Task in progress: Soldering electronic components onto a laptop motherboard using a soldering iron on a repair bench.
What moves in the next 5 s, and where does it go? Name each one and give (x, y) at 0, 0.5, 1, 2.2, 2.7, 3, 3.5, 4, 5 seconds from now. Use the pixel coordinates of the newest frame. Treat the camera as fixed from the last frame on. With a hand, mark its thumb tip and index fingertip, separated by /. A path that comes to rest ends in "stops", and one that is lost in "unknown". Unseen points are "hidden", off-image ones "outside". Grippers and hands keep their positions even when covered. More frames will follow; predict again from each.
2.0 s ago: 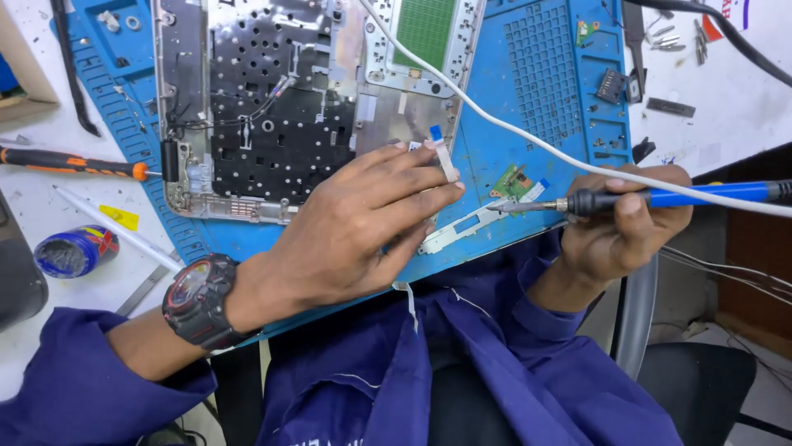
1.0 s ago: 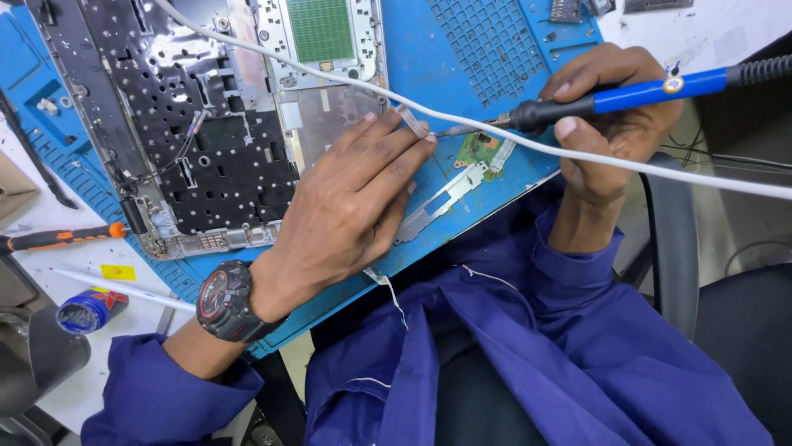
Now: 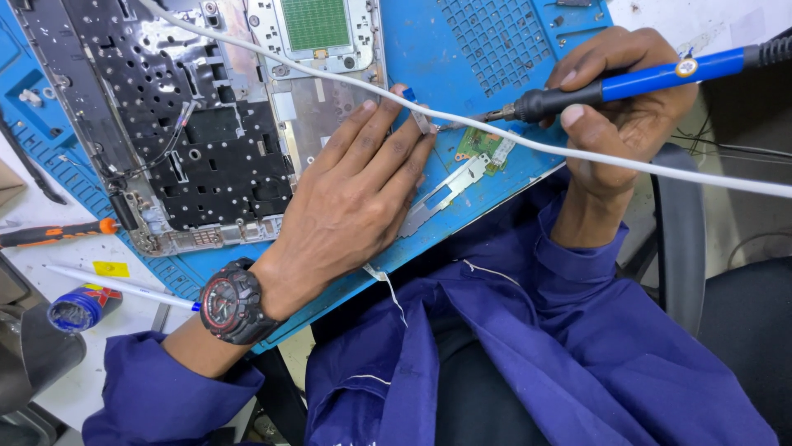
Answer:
right hand: (572, 103)/(577, 79) (571, 103)/(579, 76) (569, 101)/(579, 72) (578, 99)/(593, 73) stops

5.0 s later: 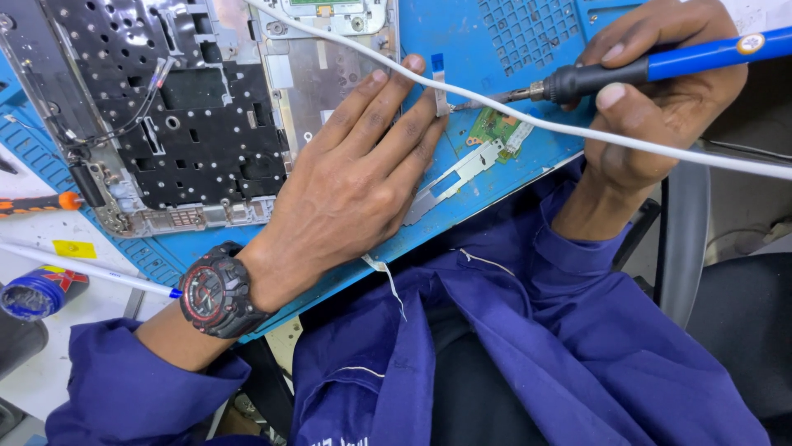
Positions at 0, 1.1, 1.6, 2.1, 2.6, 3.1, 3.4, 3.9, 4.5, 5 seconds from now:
blue soldering iron: (647, 68) (677, 52) (654, 77) (572, 164) (557, 167) (551, 163) (549, 162) (541, 160) (559, 190) (530, 173)
short white ribbon cable with blue tip: (439, 85) (439, 172) (330, 115) (308, 99) (335, 106) (373, 129) (381, 139) (370, 140) (363, 127) (370, 126)
left hand: (429, 150)/(442, 115) (419, 228)/(436, 232) (306, 190)/(337, 184) (326, 171)/(329, 165) (330, 165)/(335, 155) (345, 162)/(343, 160) (348, 161)/(343, 163) (339, 149)/(335, 157) (325, 136)/(329, 139) (337, 143)/(335, 141)
right hand: (603, 82)/(625, 54) (646, 65)/(644, 38) (616, 94)/(629, 62) (543, 188)/(539, 159) (528, 187)/(526, 157) (518, 181)/(527, 157) (517, 179)/(522, 156) (510, 172)/(518, 150) (540, 194)/(538, 179) (521, 189)/(519, 160)

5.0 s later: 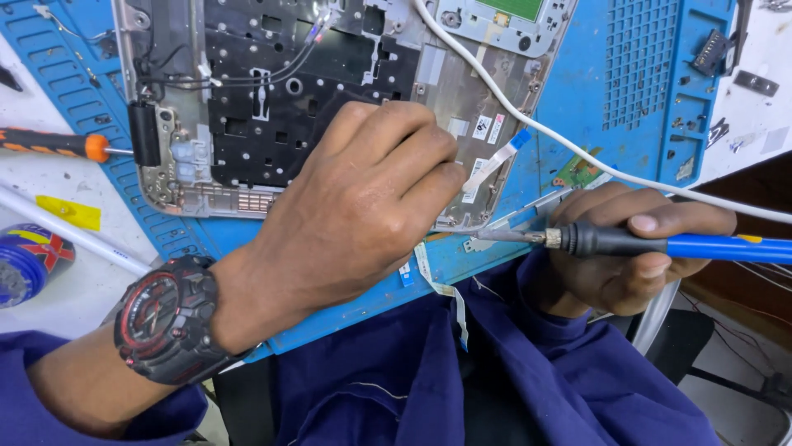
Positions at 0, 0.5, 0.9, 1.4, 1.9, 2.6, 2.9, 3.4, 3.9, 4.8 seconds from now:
left hand: (449, 165)/(452, 163) (448, 176)/(452, 166) (446, 172)/(453, 165) (446, 171)/(452, 167) (450, 176)/(455, 165) (450, 181)/(457, 163) (450, 180)/(458, 161) (448, 176)/(452, 166) stops
right hand: (657, 259)/(646, 229) (623, 254)/(639, 229) (624, 252)/(636, 233) (626, 248)/(641, 227) (627, 248)/(645, 224) (630, 245)/(645, 223) (632, 247)/(644, 222) (630, 247)/(643, 222) (626, 247)/(641, 224) (613, 250)/(636, 220)

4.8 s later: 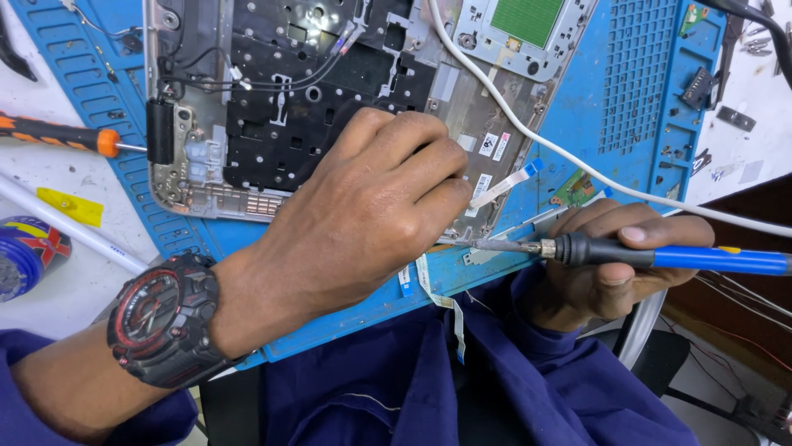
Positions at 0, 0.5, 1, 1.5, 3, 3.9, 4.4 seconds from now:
blue soldering iron: (653, 256) (640, 256) (628, 252) (623, 253) (623, 285) (627, 256) (624, 261)
left hand: (455, 187)/(455, 183) (456, 189)/(457, 182) (455, 187)/(451, 188) (456, 187)/(448, 190) (450, 185)/(445, 194) (456, 192)/(449, 188) (449, 182)/(440, 194)
right hand: (613, 266)/(635, 238) (604, 254)/(623, 238) (587, 244)/(596, 234) (578, 244)/(596, 232) (567, 261)/(601, 254) (579, 243)/(599, 240) (578, 245)/(598, 241)

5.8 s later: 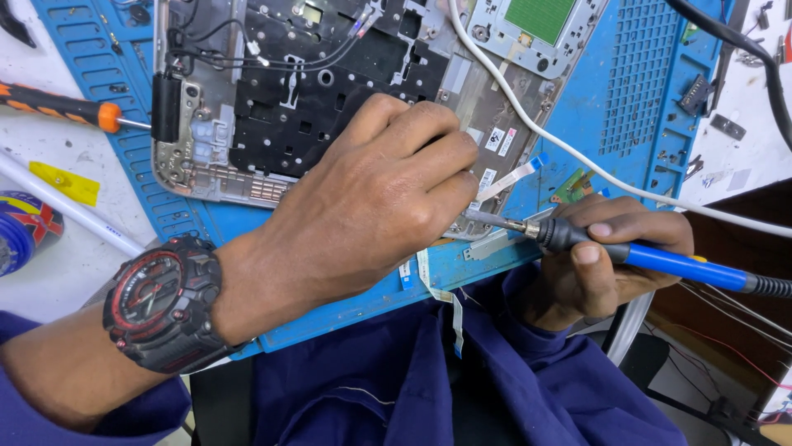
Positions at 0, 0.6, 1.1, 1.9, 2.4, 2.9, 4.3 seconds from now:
blue soldering iron: (629, 254) (630, 258) (627, 265) (631, 253) (625, 274) (632, 259) (630, 260)
left hand: (469, 184)/(461, 182) (467, 184)/(459, 182) (467, 182)/(457, 180) (455, 168)/(440, 192) (461, 174)/(445, 191) (457, 169)/(442, 190) (462, 174)/(444, 191)

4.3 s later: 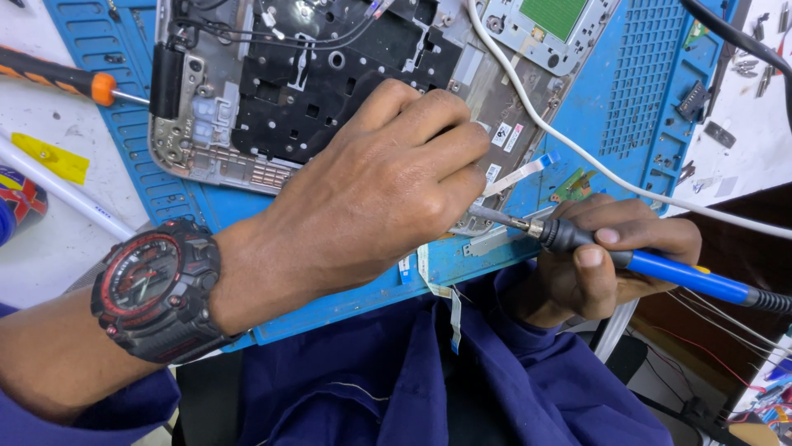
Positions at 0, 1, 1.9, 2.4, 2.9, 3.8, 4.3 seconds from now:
short white ribbon cable with blue tip: (519, 175) (521, 164) (517, 134) (514, 130) stops
left hand: (469, 169)/(450, 186) (459, 164)/(458, 178) (441, 146)/(497, 148) (447, 149)/(487, 159) (443, 154)/(486, 161) stops

